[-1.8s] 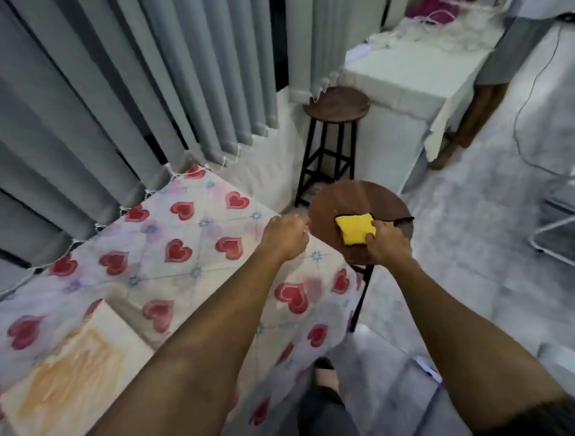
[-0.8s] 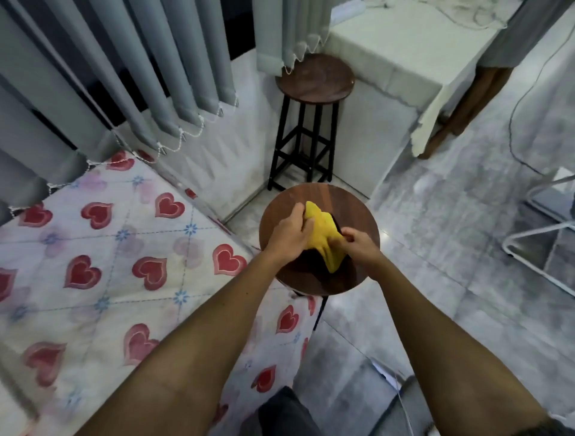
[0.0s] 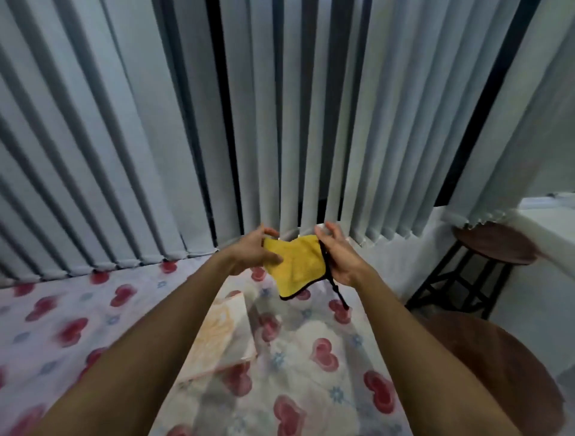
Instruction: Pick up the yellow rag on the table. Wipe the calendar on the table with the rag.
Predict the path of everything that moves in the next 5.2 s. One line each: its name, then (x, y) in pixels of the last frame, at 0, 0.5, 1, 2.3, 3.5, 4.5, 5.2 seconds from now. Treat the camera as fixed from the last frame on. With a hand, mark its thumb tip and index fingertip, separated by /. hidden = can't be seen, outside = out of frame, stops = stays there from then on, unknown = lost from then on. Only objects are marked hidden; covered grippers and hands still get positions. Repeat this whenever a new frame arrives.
yellow rag with black trim: (297, 263) (227, 289) (235, 312) (219, 326) (193, 310) (194, 317) (206, 353)
left hand: (281, 262)/(277, 238) (216, 267)/(214, 262) (171, 327)/(161, 308) (182, 378)/(158, 339) (182, 378)/(156, 337) (184, 377)/(151, 327) (168, 385)/(172, 326)
right hand: (311, 232)/(317, 222) (232, 290)/(242, 280) (230, 306)/(233, 311) (213, 342)/(218, 322) (189, 325)/(185, 308) (190, 339)/(183, 323) (210, 380)/(197, 362)

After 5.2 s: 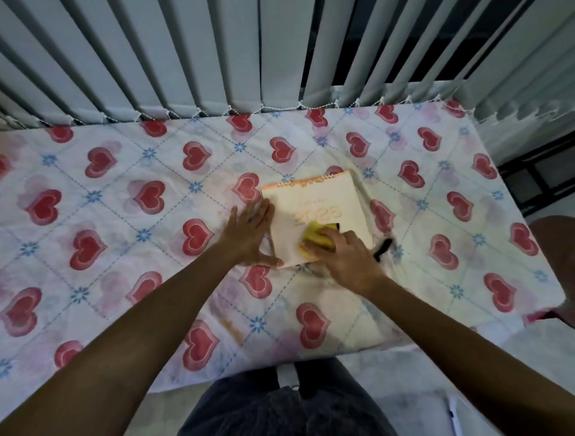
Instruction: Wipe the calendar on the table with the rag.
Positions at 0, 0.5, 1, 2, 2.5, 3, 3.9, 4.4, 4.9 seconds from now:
yellow rag with black trim: (318, 238) (315, 245) (372, 229) (345, 176) (355, 216) (294, 189) (287, 228) (286, 244) (364, 232)
left hand: (281, 264)/(270, 202) (280, 264)/(270, 203) (338, 240)/(322, 200) (334, 243)/(319, 204) (320, 231)/(303, 197) (282, 260)/(265, 228) (279, 262)/(266, 230) (276, 265)/(265, 230) (293, 248)/(275, 220)
right hand: (325, 264)/(309, 246) (322, 273)/(302, 251) (375, 252)/(364, 231) (351, 190)/(342, 172) (360, 230)/(346, 214) (300, 210)/(286, 195) (291, 250)/(277, 235) (288, 268)/(274, 259) (369, 253)/(352, 241)

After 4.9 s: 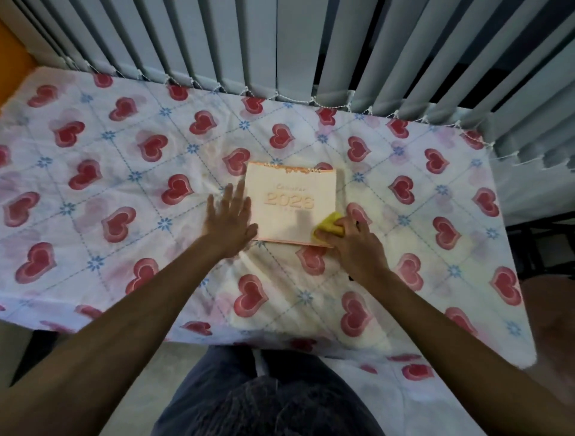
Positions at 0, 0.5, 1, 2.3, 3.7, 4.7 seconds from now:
yellow rag with black trim: (330, 227) (325, 182) (310, 166) (335, 235) (263, 169) (260, 220)
left hand: (258, 222)/(250, 193) (285, 229)/(272, 195) (285, 228)/(272, 195) (286, 228)/(271, 195) (246, 235)/(238, 203) (246, 235)/(236, 204)
right hand: (329, 248)/(317, 232) (322, 199)/(318, 186) (307, 189)/(309, 173) (334, 258)/(321, 238) (266, 184)/(259, 172) (263, 241)/(254, 222)

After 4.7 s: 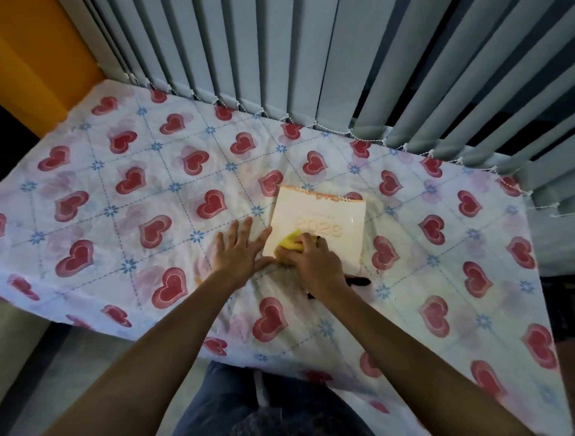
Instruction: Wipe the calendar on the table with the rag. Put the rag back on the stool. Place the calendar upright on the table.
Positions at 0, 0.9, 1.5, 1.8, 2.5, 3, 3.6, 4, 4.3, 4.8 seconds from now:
yellow rag with black trim: (292, 245) (350, 242) (442, 268) (564, 340) outside outside outside stops
left hand: (273, 256)/(266, 223) (354, 239)/(355, 240) (463, 260)/(456, 236) (564, 333)/outside outside outside (372, 218)/(368, 189) (288, 216)/(281, 204) (282, 218)/(274, 211) (285, 196)/(271, 192)
right hand: (289, 264)/(282, 244) (335, 269)/(363, 220) (504, 299)/(457, 278) outside outside outside (423, 226)/(436, 205) (351, 230)/(367, 220) (352, 232)/(363, 234) (360, 211)/(366, 224)

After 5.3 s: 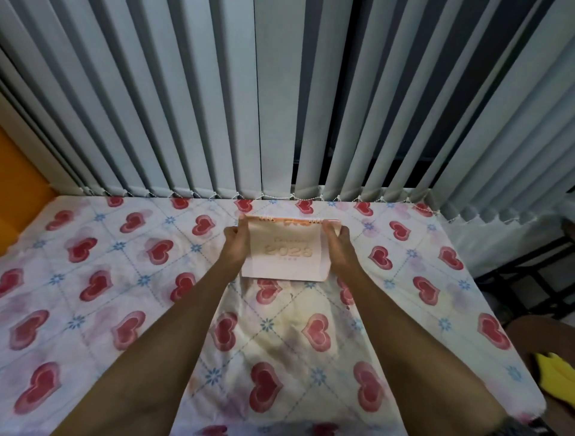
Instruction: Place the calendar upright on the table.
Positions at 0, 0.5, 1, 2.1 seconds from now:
white 2026 desk calendar: (287, 250) (288, 253) (279, 207) (269, 208)
left hand: (243, 211)/(244, 230) (244, 218)/(253, 234) (238, 168)/(256, 186) (241, 165)/(222, 167)
right hand: (325, 220)/(332, 224) (334, 224)/(319, 241) (322, 169)/(314, 187) (302, 175)/(319, 166)

